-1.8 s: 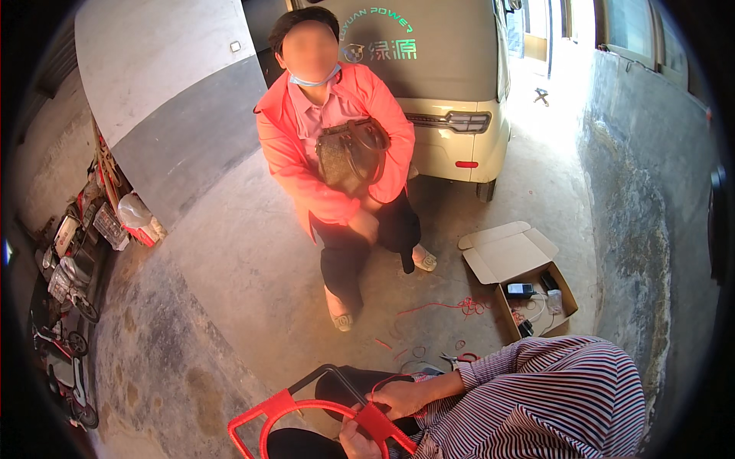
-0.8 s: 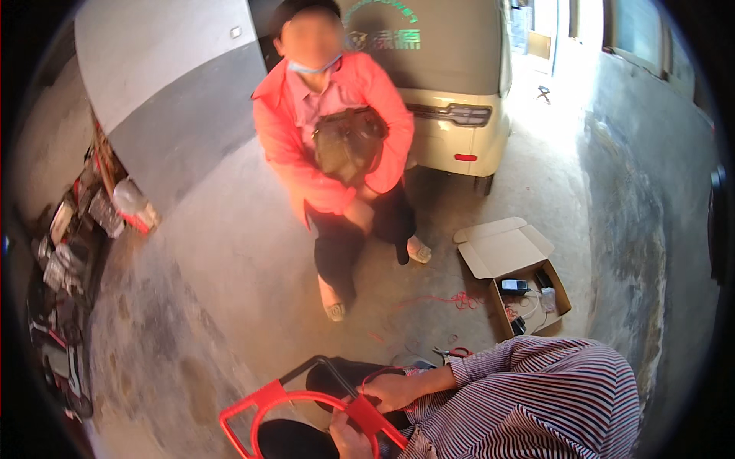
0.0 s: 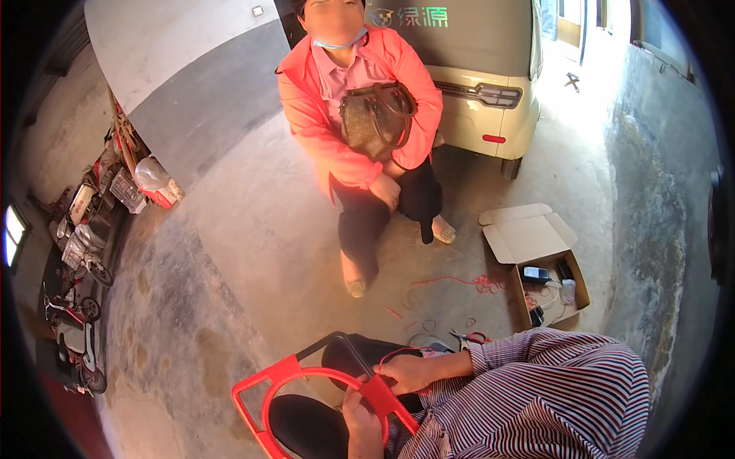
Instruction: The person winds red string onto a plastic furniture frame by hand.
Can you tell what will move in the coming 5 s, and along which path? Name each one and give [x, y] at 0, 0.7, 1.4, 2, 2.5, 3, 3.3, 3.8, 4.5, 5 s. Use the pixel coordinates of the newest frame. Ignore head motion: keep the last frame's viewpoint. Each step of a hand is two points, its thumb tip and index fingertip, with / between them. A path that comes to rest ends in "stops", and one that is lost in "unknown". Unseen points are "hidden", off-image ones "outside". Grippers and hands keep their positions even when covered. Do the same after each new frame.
bundle of red string: hidden hidden hidden hidden hidden [347, 401] [370, 351] [447, 267] [412, 341] [408, 333]
left hand: [359, 390]/[364, 378] [359, 391]/[363, 378] [358, 391]/[362, 378] [358, 392]/[360, 382] [362, 393]/[366, 380] [335, 398]/[344, 400] [342, 393]/[347, 389] [342, 387]/[353, 369] [368, 389]/[373, 374] [369, 388]/[373, 374]
right hand: [385, 399]/[380, 378] [385, 398]/[379, 377] [385, 398]/[375, 374] [383, 395]/[379, 377] [382, 394]/[382, 375] [368, 372]/[347, 351] [367, 367]/[359, 364] [439, 247]/[439, 257] [404, 351]/[416, 350] [403, 340]/[407, 338]

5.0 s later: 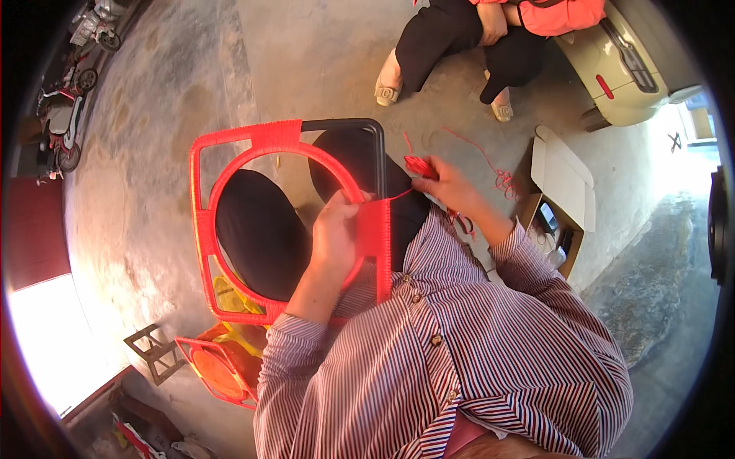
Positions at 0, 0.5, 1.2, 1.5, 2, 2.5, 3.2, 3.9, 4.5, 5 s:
red-wrapped square frame with ring: [289, 220] [291, 223] [290, 223] [288, 222] [290, 224] [290, 223] [294, 225] [287, 219] [278, 224] [268, 237]
bundle of red string: [424, 170] [356, 180] [403, 186] [504, 171] [417, 184] [426, 184] [459, 182] [399, 187] [362, 148] [504, 210]
left hand: [351, 207]/[364, 193] [341, 207]/[337, 190] [351, 214]/[354, 189] [345, 201]/[356, 187] [346, 204]/[355, 199] [352, 203]/[366, 195] [343, 190]/[382, 198] [368, 197]/[371, 201] [354, 195]/[356, 195] [328, 190]/[336, 187]
right hand: [415, 175]/[419, 175] [369, 177]/[363, 157] [426, 189]/[420, 186] [515, 150]/[502, 146] [400, 191]/[399, 181] [413, 190]/[417, 181] [451, 174]/[450, 170] [395, 201]/[381, 166] [384, 158]/[381, 148] [510, 189]/[500, 193]

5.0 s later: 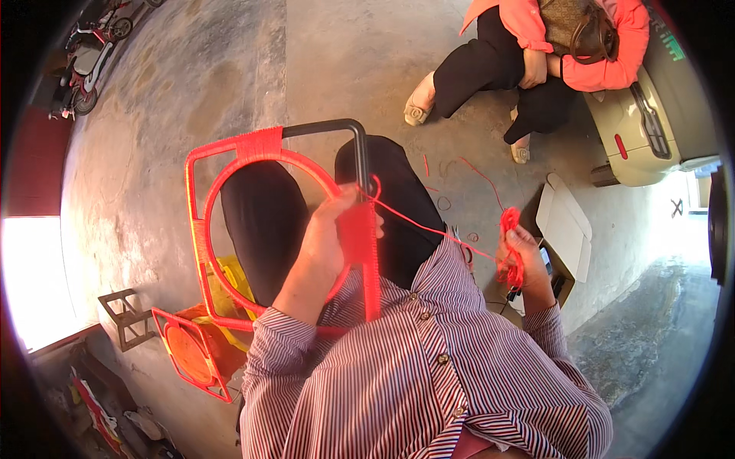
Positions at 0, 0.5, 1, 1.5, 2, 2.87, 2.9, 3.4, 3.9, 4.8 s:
bundle of red string: [511, 247] [519, 208] [367, 189] [367, 164] [601, 298] [368, 181] [362, 169] [442, 204] [493, 226] [367, 167]
left hand: [353, 194]/[360, 193] [355, 204]/[364, 195] [351, 208]/[347, 170] [356, 196]/[371, 182] [369, 203]/[375, 206] [377, 205]/[377, 207] [378, 204]/[378, 206] [371, 204]/[371, 206] [366, 194]/[369, 197] [351, 189]/[371, 180]
right hand: [520, 229]/[510, 231] [519, 196]/[513, 197] [372, 181]/[370, 167] [394, 195]/[398, 189] [623, 307]/[602, 283] [385, 185]/[380, 147] [385, 181]/[379, 143] [469, 200]/[461, 188] [492, 217]/[486, 217] [398, 201]/[403, 189]

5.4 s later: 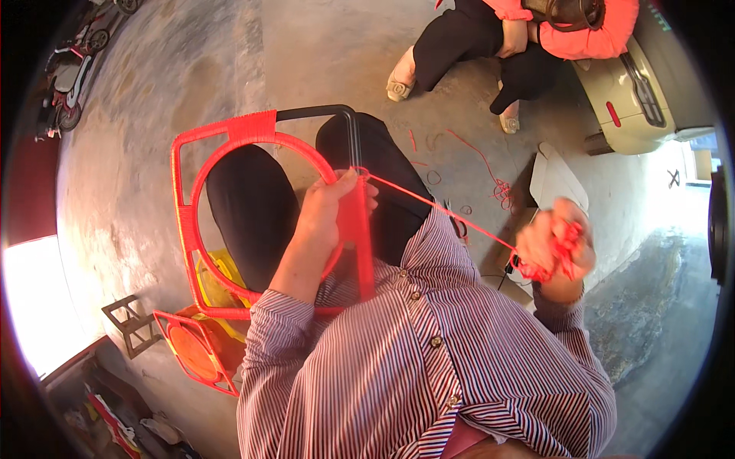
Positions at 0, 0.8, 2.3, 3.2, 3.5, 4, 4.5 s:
bundle of red string: [552, 252] [345, 149] [345, 167] [464, 232] [610, 201] [354, 158] [386, 156]
left hand: [351, 170]/[361, 175] [360, 185]/[362, 190] [329, 180]/[326, 147] [357, 177]/[362, 183] [339, 174]/[347, 178] [359, 188]/[359, 194] [360, 184]/[361, 190]
right hand: [582, 240]/[562, 234] [376, 167]/[367, 118] [352, 152]/[353, 140] [494, 217]/[488, 213] [629, 184]/[617, 178] [385, 168]/[369, 147] [412, 160]/[409, 141]

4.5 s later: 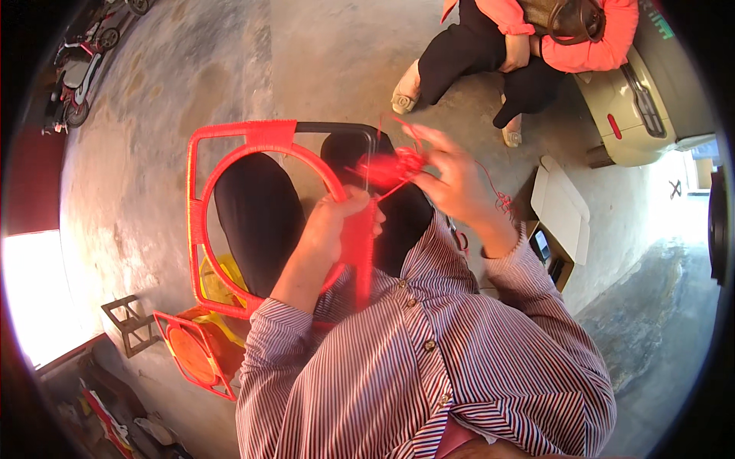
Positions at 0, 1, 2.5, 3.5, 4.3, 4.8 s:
bundle of red string: [390, 168] [366, 139] [522, 196] [466, 203] [401, 138] [349, 152]
left hand: [365, 193]/[366, 200] [332, 188]/[326, 165] [341, 184]/[345, 187] [366, 191]/[368, 198] [329, 182]/[317, 161] [331, 178]/[354, 166]
right hand: [415, 171]/[412, 153] [393, 154]/[394, 144] [532, 206]/[521, 189] [474, 191]/[461, 180] [411, 139]/[409, 131] [392, 170]/[399, 158]

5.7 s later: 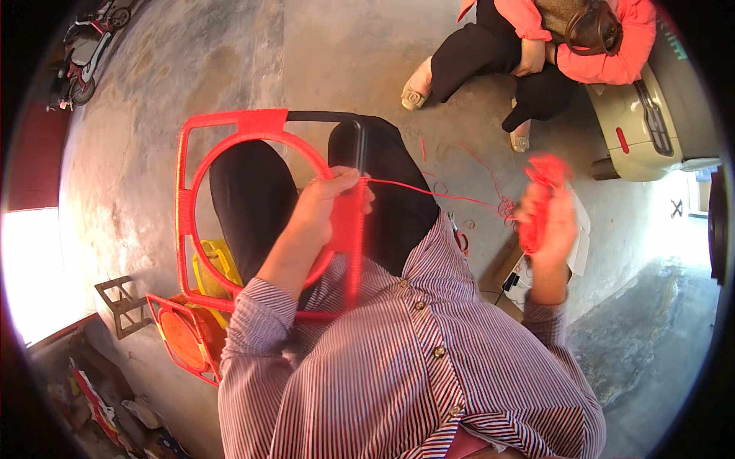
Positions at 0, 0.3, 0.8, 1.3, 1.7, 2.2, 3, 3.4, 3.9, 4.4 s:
bundle of red string: [540, 203] [398, 192] [382, 143] [507, 242] [451, 147] [378, 134] [492, 252] [576, 188] [361, 151] [489, 213]
left hand: [354, 174]/[360, 179] [361, 188]/[363, 195] [372, 184]/[372, 192] [358, 175]/[359, 182] [348, 178]/[350, 169] [332, 172]/[357, 161] [362, 176]/[372, 185] [346, 175]/[355, 178] [369, 186]/[367, 191] [355, 178]/[357, 186]
right hand: [553, 197]/[542, 187] [394, 205]/[380, 178] [390, 144]/[389, 123] [510, 218]/[498, 214] [450, 136]/[445, 123] [417, 154]/[420, 142] [514, 253]/[500, 243] [598, 207]/[583, 188] [373, 171]/[361, 137] [502, 174]/[485, 160]

